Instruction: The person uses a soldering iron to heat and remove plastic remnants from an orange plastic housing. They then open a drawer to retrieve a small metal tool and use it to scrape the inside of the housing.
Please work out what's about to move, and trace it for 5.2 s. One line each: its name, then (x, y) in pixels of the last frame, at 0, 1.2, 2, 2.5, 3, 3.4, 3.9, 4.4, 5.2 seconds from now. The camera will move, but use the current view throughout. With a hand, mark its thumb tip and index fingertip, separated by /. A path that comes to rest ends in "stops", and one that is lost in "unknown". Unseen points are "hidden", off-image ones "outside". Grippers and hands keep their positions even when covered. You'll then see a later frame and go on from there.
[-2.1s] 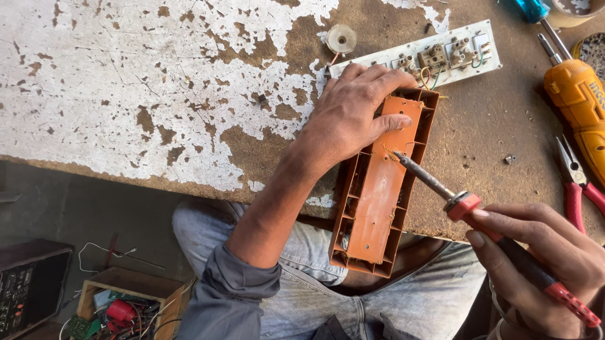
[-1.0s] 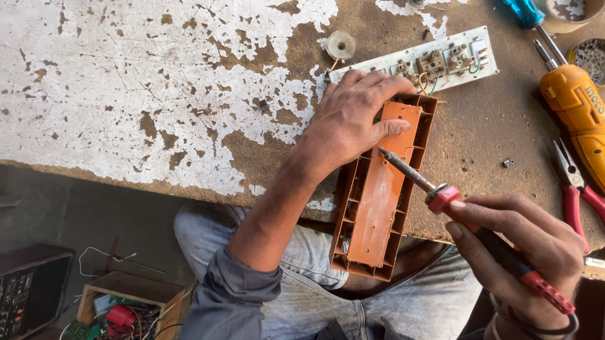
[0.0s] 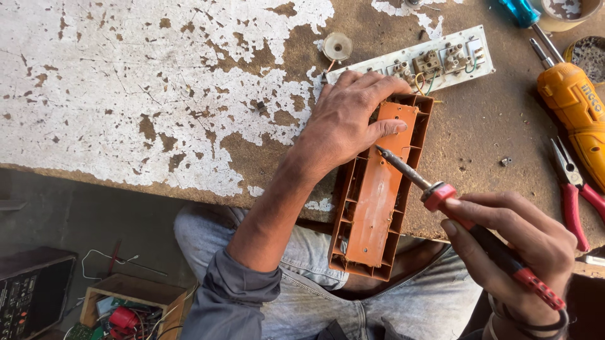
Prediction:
red and black soldering iron: (460, 214) (477, 226) (467, 222) (502, 247) (490, 243) (491, 235) (489, 234) (486, 237) (480, 251)
right hand: (443, 220)/(452, 208) (465, 234)/(475, 215) (448, 227)/(455, 221) (490, 247)/(500, 233) (478, 246)/(490, 230) (476, 234)/(488, 220) (476, 233)/(486, 220) (472, 239)/(485, 224) (463, 251)/(472, 241)

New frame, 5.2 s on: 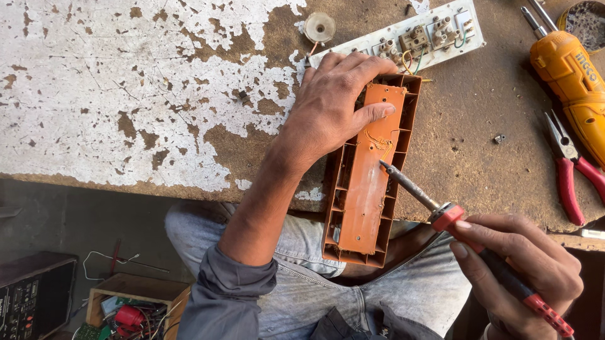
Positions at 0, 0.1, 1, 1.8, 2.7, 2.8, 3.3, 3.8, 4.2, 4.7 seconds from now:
red and black soldering iron: (469, 237) (469, 239) (485, 225) (479, 220) stops
right hand: (452, 237)/(461, 226) (452, 241)/(460, 228) (462, 224)/(469, 223) (456, 217)/(463, 207) (456, 221)/(467, 211) (458, 219)/(470, 205) (460, 221)/(474, 202) (461, 222)/(473, 203) (459, 225)/(472, 204) (461, 220)/(473, 199)

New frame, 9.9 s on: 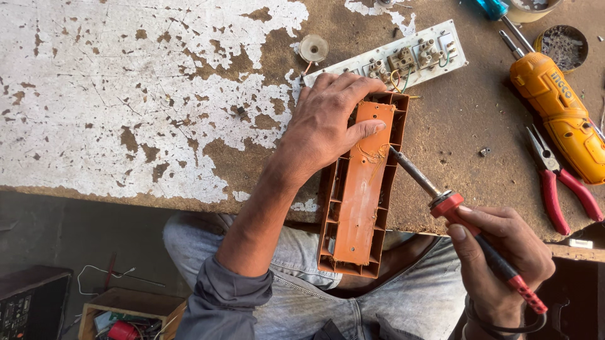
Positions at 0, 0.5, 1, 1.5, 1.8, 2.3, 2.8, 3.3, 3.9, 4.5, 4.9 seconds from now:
orange plastic housing: (363, 184) (368, 184) (366, 184) (364, 188) (363, 188) (363, 189) (364, 187) (363, 185) (364, 186) (365, 186) (377, 179)
left hand: (383, 131)/(381, 89) (386, 131)/(387, 88) (384, 131)/(386, 91) (381, 134)/(381, 93) (382, 135)/(382, 93) (383, 135)/(382, 92) (383, 134)/(382, 91) (385, 132)/(382, 90) (385, 133)/(383, 91) (387, 127)/(379, 67) (383, 110)/(360, 62)

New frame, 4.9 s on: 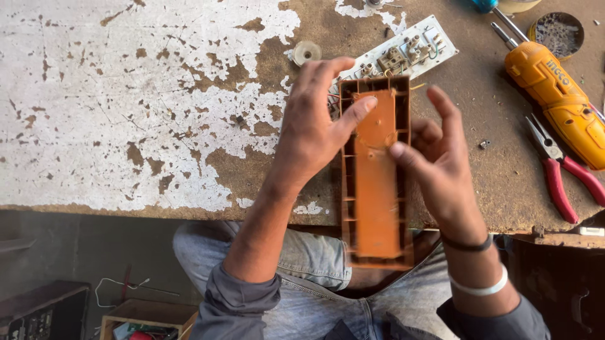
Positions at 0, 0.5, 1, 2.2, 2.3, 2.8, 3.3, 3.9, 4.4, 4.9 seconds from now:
orange plastic housing: (375, 173) (384, 176) (383, 176) (387, 180) (385, 179) (381, 170) (374, 142) (372, 137) (399, 92) (399, 92)
white switch panel with wires: (383, 68) (382, 63) (381, 62) (383, 56) (383, 56) (383, 56) (383, 56) (383, 56) (377, 41) (368, 50)
left hand: (375, 105)/(350, 60) (390, 140)/(371, 78) (392, 141)/(375, 83) (393, 142)/(374, 88) (394, 142)/(374, 86) (392, 139)/(363, 67) (368, 101)/(321, 44) (362, 102)/(327, 44) (298, 62)/(304, 51) (312, 83)/(295, 50)
right hand: (391, 147)/(425, 92) (389, 167)/(410, 89) (385, 168)/(409, 89) (387, 169)/(386, 106) (387, 164)/(387, 107) (384, 148)/(384, 101) (383, 123)/(366, 67) (394, 119)/(371, 78) (459, 117)/(427, 75) (473, 72)/(465, 53)

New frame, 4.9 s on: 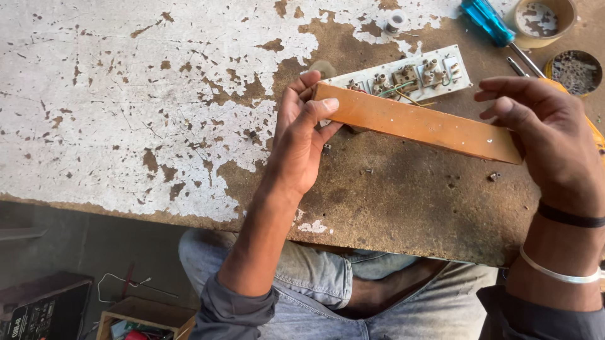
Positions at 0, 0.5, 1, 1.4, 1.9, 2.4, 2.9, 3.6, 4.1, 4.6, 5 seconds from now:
orange plastic housing: (416, 124) (407, 161) (409, 166) (407, 167) (403, 182) (407, 176) (410, 168) (415, 171) (410, 178) (403, 176) (418, 159)
white switch panel with wires: (389, 85) (396, 86) (402, 89) (403, 87) (386, 102) (384, 100) (395, 97) (395, 97) (395, 97) (395, 97) (380, 90)
left hand: (333, 109)/(318, 75) (318, 187)/(335, 128) (331, 198)/(342, 173) (333, 197)/(341, 173) (351, 188)/(331, 160) (354, 179)/(338, 149) (371, 179)/(355, 163) (382, 189)/(349, 163) (244, 131)/(238, 134) (263, 142)/(252, 120) (360, 207)/(354, 153)
right hand: (490, 110)/(483, 90) (471, 190)/(492, 132) (444, 206)/(459, 174) (437, 208)/(451, 174) (439, 215)/(457, 178) (441, 209)/(457, 167) (442, 205)/(457, 169) (446, 205)/(463, 157) (434, 208)/(457, 173) (426, 203)/(449, 163) (510, 181)/(515, 141)

